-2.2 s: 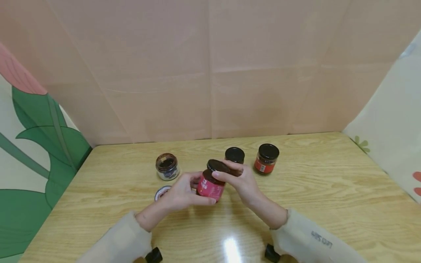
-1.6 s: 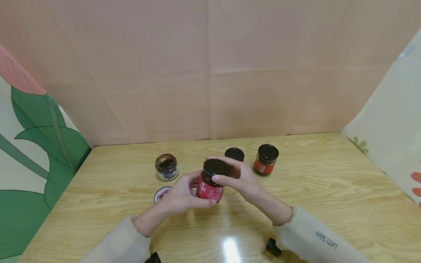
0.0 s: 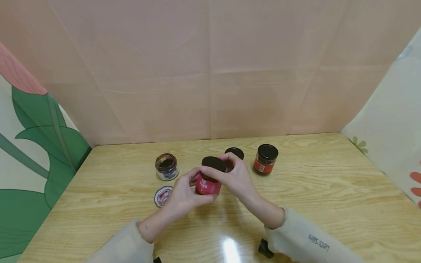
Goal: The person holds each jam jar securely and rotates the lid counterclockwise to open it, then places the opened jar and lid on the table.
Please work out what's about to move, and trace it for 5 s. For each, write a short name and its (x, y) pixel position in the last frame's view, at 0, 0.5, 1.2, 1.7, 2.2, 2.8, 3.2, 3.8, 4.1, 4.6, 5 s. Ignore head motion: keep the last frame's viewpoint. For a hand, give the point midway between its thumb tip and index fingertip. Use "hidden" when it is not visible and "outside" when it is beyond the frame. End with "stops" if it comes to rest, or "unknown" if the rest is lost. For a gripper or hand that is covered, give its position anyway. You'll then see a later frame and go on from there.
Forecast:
black lid of pink-label jar: (214, 164) (215, 167) (216, 169) (215, 166) (215, 166) (213, 165) (214, 165) (215, 162) (216, 160) (223, 157) (227, 156)
right hand: (218, 165) (216, 167) (217, 163) (223, 167) (222, 168) (220, 167) (220, 166) (222, 162) (224, 160) (233, 158) (237, 153)

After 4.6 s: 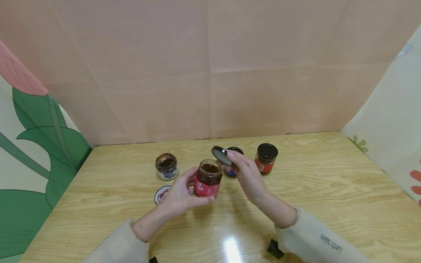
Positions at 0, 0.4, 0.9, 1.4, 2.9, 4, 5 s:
pink-label jam jar: (208, 180) (206, 177) (204, 175) (204, 174) (198, 165) stops
black lid of pink-label jar: (222, 156) (226, 155) (232, 178) (184, 260) (184, 260) hidden (182, 260)
left hand: (218, 183) (217, 181) (215, 179) (213, 177) (209, 167) stops
right hand: (233, 157) (236, 152) (235, 153) (231, 178) (188, 255) outside outside

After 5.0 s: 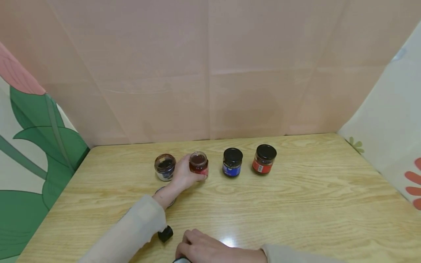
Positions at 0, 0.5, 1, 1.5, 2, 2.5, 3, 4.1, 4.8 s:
black lid of pink-label jar: (182, 261) (192, 241) (196, 217) (200, 198) (200, 194) (205, 190) stops
left hand: (209, 166) (208, 161) (207, 159) (205, 157) (204, 158) (212, 155) (221, 154) (240, 154) (239, 160)
right hand: outside (202, 245) (207, 221) (210, 201) (211, 197) (229, 184) (244, 173) (259, 164) (259, 165)

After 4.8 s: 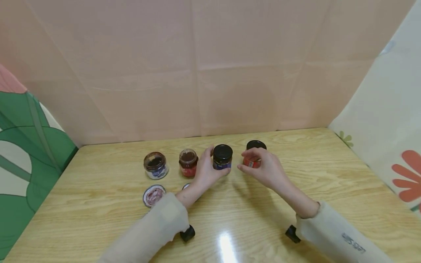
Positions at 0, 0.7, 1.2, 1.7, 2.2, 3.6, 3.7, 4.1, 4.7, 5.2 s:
blue-label jam jar: (222, 160) (222, 161) (222, 160) (223, 162) (225, 168) (221, 178) (221, 178) (224, 179) stops
black lid of blue-label jar: (223, 151) (222, 152) (223, 152) (225, 153) (229, 158) (230, 163) stops
left hand: (229, 157) (231, 165) (231, 165) (233, 167) (235, 172) (231, 187) (231, 187) (235, 190) stops
right hand: (249, 162) (249, 163) (249, 163) (251, 162) (252, 161) (236, 165) stops

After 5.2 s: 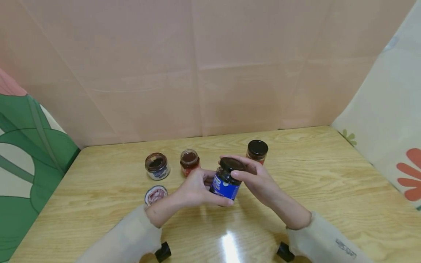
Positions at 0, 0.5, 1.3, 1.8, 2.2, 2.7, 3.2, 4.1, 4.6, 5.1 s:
right hand: (235, 165) (235, 159) (237, 166) (235, 165) (236, 165) (243, 160) (239, 165) (239, 170) (240, 169) (241, 159)

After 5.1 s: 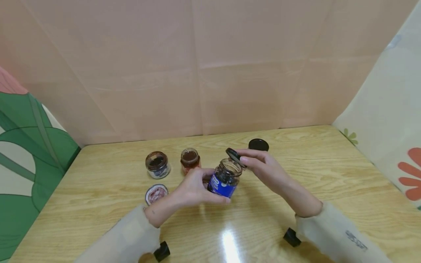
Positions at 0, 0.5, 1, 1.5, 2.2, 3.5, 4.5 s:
blue-label jam jar: (224, 179) (223, 175) (220, 171) (219, 165) (218, 158) (222, 148) (223, 156)
black lid of blue-label jar: (236, 157) (239, 156) (240, 156) (243, 157) (242, 163) (238, 177) (229, 188)
left hand: (235, 189) (234, 185) (233, 180) (232, 174) (226, 164) (234, 152) (233, 160)
right hand: (242, 158) (249, 155) (251, 153) (254, 151) (252, 158) (252, 175) (242, 187)

